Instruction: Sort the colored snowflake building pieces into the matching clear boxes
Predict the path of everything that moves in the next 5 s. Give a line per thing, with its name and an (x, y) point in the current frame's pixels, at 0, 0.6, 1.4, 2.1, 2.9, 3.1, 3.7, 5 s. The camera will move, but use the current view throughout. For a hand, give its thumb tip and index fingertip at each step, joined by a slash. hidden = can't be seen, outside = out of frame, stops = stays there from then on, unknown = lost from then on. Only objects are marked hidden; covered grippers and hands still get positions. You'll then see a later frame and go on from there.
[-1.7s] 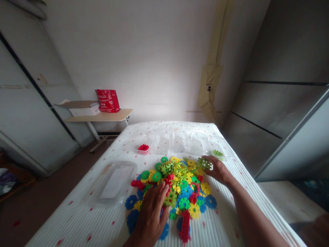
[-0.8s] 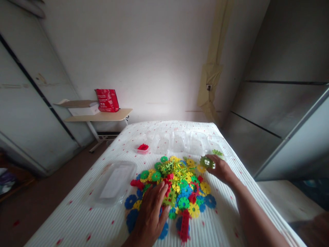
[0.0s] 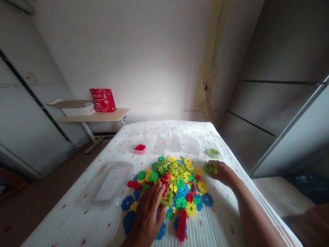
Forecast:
light green lattice piece: (210, 168) (211, 167) (213, 168) (212, 164) (215, 152) hidden hidden hidden
left hand: (163, 205)/(164, 187) (163, 205)/(165, 187) (163, 205)/(165, 187) (163, 205)/(165, 187) (163, 205)/(165, 188) (161, 207)/(166, 191) (150, 175)/(153, 168) (154, 178)/(156, 172)
right hand: (214, 174)/(207, 162) (212, 172)/(209, 162) (214, 172)/(210, 163) (215, 168)/(210, 158) (212, 147)/(214, 143) (211, 145)/(210, 142) (186, 170)/(174, 160) (176, 180)/(175, 165)

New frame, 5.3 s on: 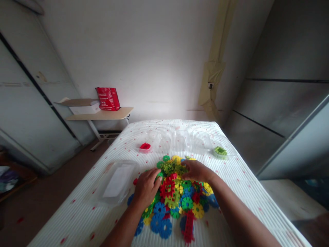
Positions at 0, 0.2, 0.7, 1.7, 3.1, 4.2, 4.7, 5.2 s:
light green lattice piece: (181, 169) (182, 169) (206, 147) hidden hidden hidden hidden hidden
left hand: (159, 177)/(162, 170) (159, 177)/(162, 170) (159, 177)/(162, 170) (159, 177)/(162, 170) (161, 231)/(163, 198) (168, 228)/(166, 187) (175, 216)/(166, 176) (171, 203)/(156, 173)
right hand: (183, 179)/(180, 165) (185, 178)/(180, 166) (206, 152)/(205, 146) (212, 143)/(212, 140) (190, 181)/(185, 178) (200, 164)/(198, 160) (177, 164)/(178, 165) (164, 184)/(158, 185)

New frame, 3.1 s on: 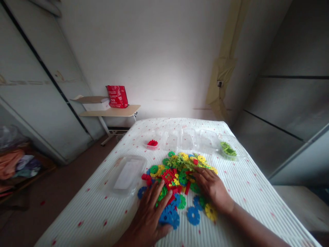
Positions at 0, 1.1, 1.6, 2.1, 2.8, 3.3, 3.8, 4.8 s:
bunch of yellow snowflake pieces: hidden hidden hidden hidden hidden (207, 162) (213, 159) (213, 167)
left hand: (168, 225)/(170, 194) (175, 223)/(173, 183) (182, 212)/(173, 173) (178, 200)/(163, 169) (172, 192)/(172, 174) stops
right hand: (198, 179)/(192, 176) (208, 163)/(205, 159) (184, 162)/(185, 163) (172, 181)/(165, 181) (207, 160)/(209, 162) (205, 164)/(206, 162) (212, 161)/(211, 157) (214, 174)/(209, 167)

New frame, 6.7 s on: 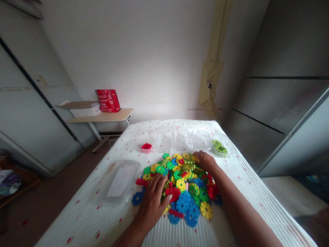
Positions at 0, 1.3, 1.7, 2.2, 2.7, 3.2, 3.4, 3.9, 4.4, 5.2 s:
bunch of yellow snowflake pieces: (196, 158) (197, 159) (201, 154) (198, 147) stops
left hand: (167, 194)/(167, 177) (167, 194)/(167, 177) (167, 194)/(167, 177) (168, 195)/(167, 177) (168, 194)/(167, 177) (168, 194)/(167, 177) (168, 194)/(167, 177) (168, 194)/(167, 178) (164, 194)/(168, 178) (154, 191)/(162, 175)
right hand: (196, 162)/(194, 155) (198, 162)/(195, 156) (199, 156)/(198, 150) (197, 142)/(197, 137) (203, 150)/(199, 146) (208, 148)/(204, 144) (218, 157)/(216, 156) (210, 182)/(209, 168) (197, 161)/(194, 156) (191, 163)/(183, 156)

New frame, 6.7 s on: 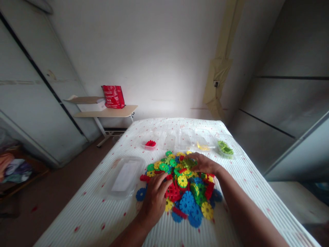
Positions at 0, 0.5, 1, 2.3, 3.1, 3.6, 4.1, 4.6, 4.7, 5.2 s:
bunch of light green lattice pieces: (191, 163) (193, 158) (195, 154) (179, 162) (184, 160) (225, 138) (222, 144) stops
left hand: (160, 192)/(173, 182) (160, 196)/(174, 181) (166, 167)/(170, 156) (172, 164)/(169, 162) (172, 166)/(170, 161) (166, 164)/(167, 163) (164, 164)/(166, 162) (159, 163)/(163, 162) (161, 164)/(164, 163) (173, 172)/(178, 171)
right hand: (193, 170)/(184, 160) (192, 164)/(188, 153) (197, 160)/(194, 150) (180, 169)/(176, 154) (186, 166)/(180, 150) (224, 140)/(230, 135) (223, 136)/(229, 137) (212, 161)/(212, 163) (210, 165)/(209, 168) (211, 165)/(209, 167)

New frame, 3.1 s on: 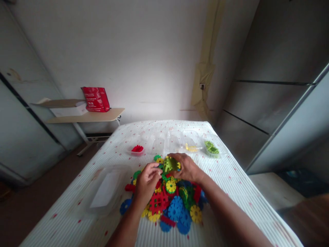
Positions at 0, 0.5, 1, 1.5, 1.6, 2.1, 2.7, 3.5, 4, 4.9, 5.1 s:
bunch of light green lattice pieces: (171, 165) (211, 139) (208, 144) stops
yellow snowflake piece: hidden hidden hidden hidden hidden hidden hidden (182, 179) (188, 171) hidden hidden
left hand: (159, 172)/(158, 166) (153, 170)/(155, 168) (152, 170)/(154, 168) (146, 170)/(151, 168) (147, 171)/(152, 169) (160, 179)/(166, 177) (166, 185)/(165, 178) (155, 177)/(161, 174) stops
right hand: (174, 170)/(168, 154) (210, 140)/(216, 135) (209, 136)/(215, 137) (200, 162)/(199, 164) (197, 167)/(197, 169) (198, 166)/(198, 169) (198, 166)/(198, 170) (185, 178)/(184, 180) (189, 170)/(193, 172) (199, 211)/(195, 216) (203, 213)/(200, 216)

